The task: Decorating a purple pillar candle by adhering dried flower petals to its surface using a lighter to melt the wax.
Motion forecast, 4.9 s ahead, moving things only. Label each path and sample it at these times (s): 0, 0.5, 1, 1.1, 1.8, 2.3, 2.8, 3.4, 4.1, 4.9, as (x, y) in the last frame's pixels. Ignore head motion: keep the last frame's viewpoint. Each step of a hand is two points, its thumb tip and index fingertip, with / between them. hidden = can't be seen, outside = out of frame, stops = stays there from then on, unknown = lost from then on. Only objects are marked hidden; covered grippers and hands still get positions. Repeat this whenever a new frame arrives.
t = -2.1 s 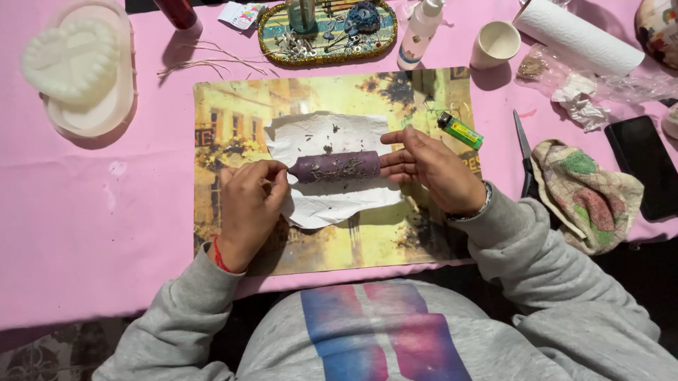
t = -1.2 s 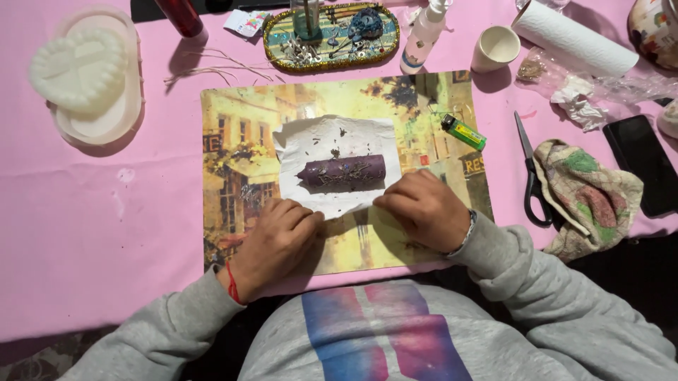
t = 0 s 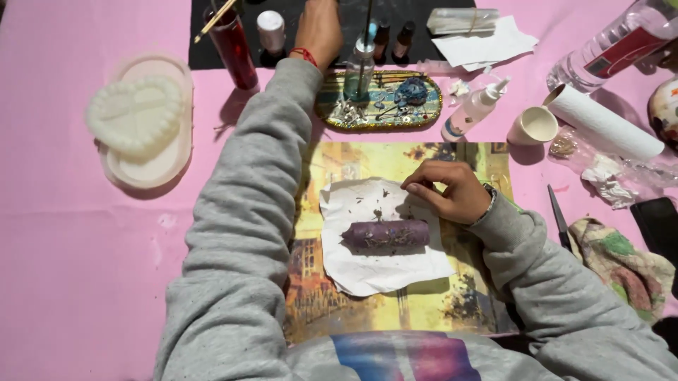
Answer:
purple pillar candle: (387, 234) (387, 234) (387, 234) (387, 234) hidden hidden hidden hidden hidden (411, 233)
white paper towel sheet: (382, 235) (380, 240) (380, 239) (379, 242) (387, 256) (388, 248) (384, 259) (395, 255) (401, 237) (403, 238)
left hand: (332, 14)/(334, 14) (323, 50)/(336, 44) (341, 122)/(326, 125) (355, 184)/(348, 160) (403, 257)/(388, 218) (393, 256)/(381, 210) (394, 293)/(381, 240) (394, 250)/(383, 207) (395, 261)/(397, 225) (379, 232)/(377, 227)
right hand: (412, 189)/(410, 187) (407, 199)/(404, 198) (397, 198)/(400, 186) (402, 196)/(405, 189) (417, 252)/(416, 241) (389, 261)/(396, 210) (388, 300)/(395, 241) (408, 313)/(414, 272) (414, 224)/(416, 217) (398, 287)/(398, 274)

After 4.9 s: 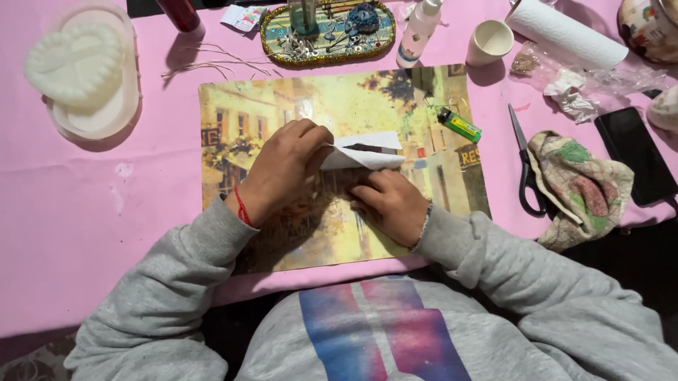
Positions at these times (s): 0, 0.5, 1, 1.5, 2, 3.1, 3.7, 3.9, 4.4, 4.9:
purple pillar candle: (360, 148) (344, 157) (341, 156) (343, 156) hidden hidden hidden hidden hidden hidden
white paper towel sheet: (353, 155) (349, 161) (348, 163) (351, 158) (342, 163) (339, 180) (339, 153) (341, 183) (337, 148) (325, 131)
left hand: (327, 149)/(324, 144) (326, 193)/(331, 182) (322, 194)/(329, 182) (323, 186)/(325, 174) (323, 180)/(325, 172) (341, 204)/(328, 166) (336, 165)/(329, 127) (353, 206)/(339, 164) (337, 154)/(325, 120) (331, 108)/(310, 75)
right hand: (355, 207)/(354, 194) (374, 191)/(372, 183) (368, 153)/(361, 137) (363, 133)/(364, 127) (357, 199)/(354, 155) (332, 254)/(349, 173) (331, 188)/(341, 128) (343, 227)/(351, 166) (338, 162)/(346, 123) (327, 116)/(340, 86)

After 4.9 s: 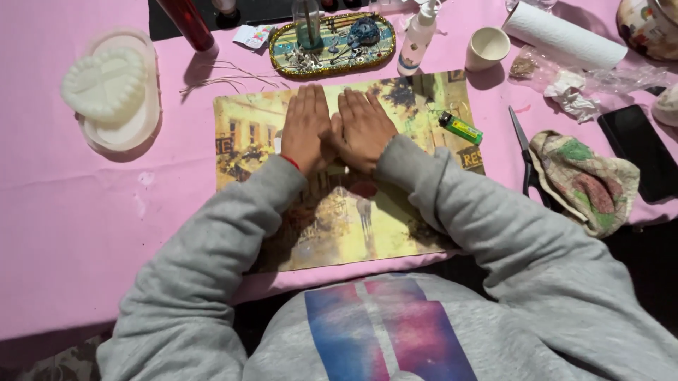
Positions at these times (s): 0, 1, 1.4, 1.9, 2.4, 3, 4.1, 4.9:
white paper towel sheet: (332, 138) (340, 164) (333, 136) (333, 157) (335, 155) (337, 151) (337, 151) (337, 169)
left hand: (337, 116)/(316, 86) (354, 193)/(340, 155) (340, 117)/(319, 88) (363, 210)/(340, 159) (329, 175)/(313, 135) (310, 159)/(308, 140) (315, 155)/(310, 137) (288, 119)/(287, 112)
right hand: (332, 123)/(345, 95) (349, 214)/(353, 158) (332, 127)/(344, 88) (355, 220)/(357, 153) (352, 123)/(357, 110) (352, 127)/(352, 119) (362, 120)/(352, 114) (368, 162)/(358, 162)

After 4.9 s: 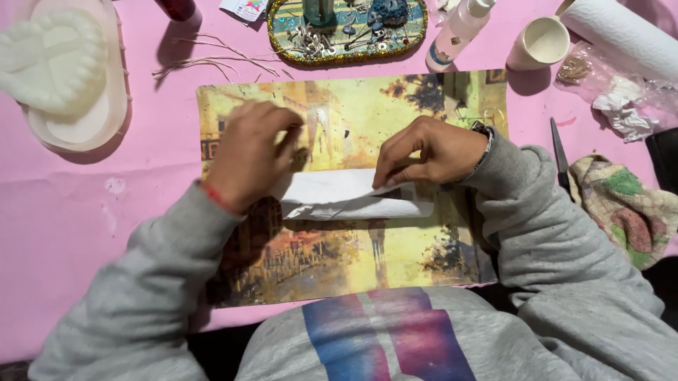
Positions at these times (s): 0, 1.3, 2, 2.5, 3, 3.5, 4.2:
purple pillar candle: (369, 181) (369, 181) (369, 181) (363, 186) (357, 190) hidden hidden
white paper towel sheet: (352, 195) (364, 184) (366, 185) (362, 191) (352, 184) (363, 182) (356, 195)
left hand: (293, 126)/(291, 118) (348, 176)/(367, 165) (348, 173)/(358, 156) (333, 235)/(326, 160) (316, 206)/(317, 145) (344, 209)/(342, 170) (354, 183)/(335, 185)
right hand: (390, 190)/(377, 189) (384, 143)/(375, 136) (386, 146)/(376, 139) (398, 184)/(418, 155) (406, 224)/(411, 211) (386, 172)/(388, 159) (366, 194)/(376, 174)

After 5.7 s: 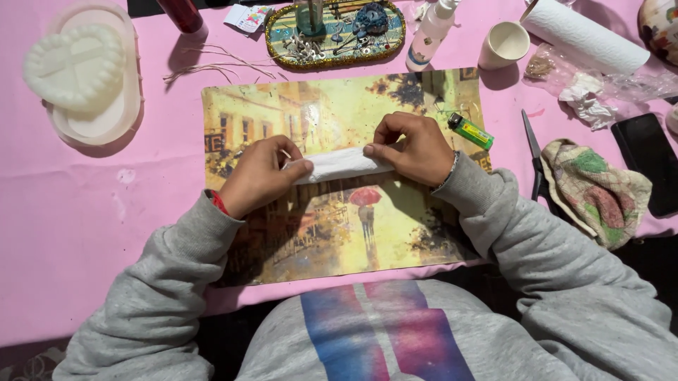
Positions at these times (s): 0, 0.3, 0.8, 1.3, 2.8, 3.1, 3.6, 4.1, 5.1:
white paper towel sheet: (339, 164) (343, 164) (351, 177) (349, 160) (351, 185) (346, 153) (352, 185) (352, 187) (349, 166)
left hand: (311, 170)/(297, 169) (376, 174)/(358, 127) (365, 210)/(352, 158) (352, 186)/(347, 127) (368, 221)/(354, 168) (347, 164)/(345, 98) (362, 216)/(351, 157) (359, 227)/(353, 161) (291, 156)/(291, 144)
right hand: (368, 150)/(383, 145) (368, 150)/(378, 144) (344, 234)/(362, 160) (352, 177)/(356, 128) (363, 227)/(365, 168) (338, 147)/(353, 101) (361, 215)/(363, 154) (354, 230)/(362, 159) (396, 129)/(390, 110)

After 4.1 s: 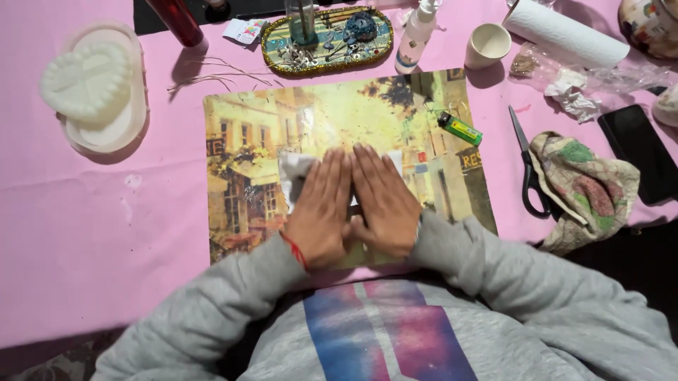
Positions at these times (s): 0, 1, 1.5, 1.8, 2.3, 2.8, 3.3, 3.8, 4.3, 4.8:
purple pillar candle: hidden (340, 155) (340, 158) (342, 169) (341, 168) (339, 167) (339, 165) (347, 153) (353, 150) (353, 145)
white paper towel sheet: (343, 179) (339, 159) (339, 159) (334, 147) stops
left hand: (354, 221)/(345, 157) (287, 155)/(287, 143) (295, 176)/(296, 164) (299, 180)/(296, 171) (301, 183)/(295, 173) (300, 181)/(296, 173) (299, 179)/(295, 172) (303, 159)/(295, 155) (318, 196)/(305, 156) (322, 192)/(294, 129)
right hand: (350, 224)/(354, 156) (385, 126)/(379, 109) (379, 117)/(378, 111) (352, 140)/(346, 129) (342, 140)/(338, 133) (385, 174)/(367, 159) (383, 167)/(377, 156) (380, 164)/(373, 134) (385, 156)/(374, 133) (397, 146)/(381, 142)

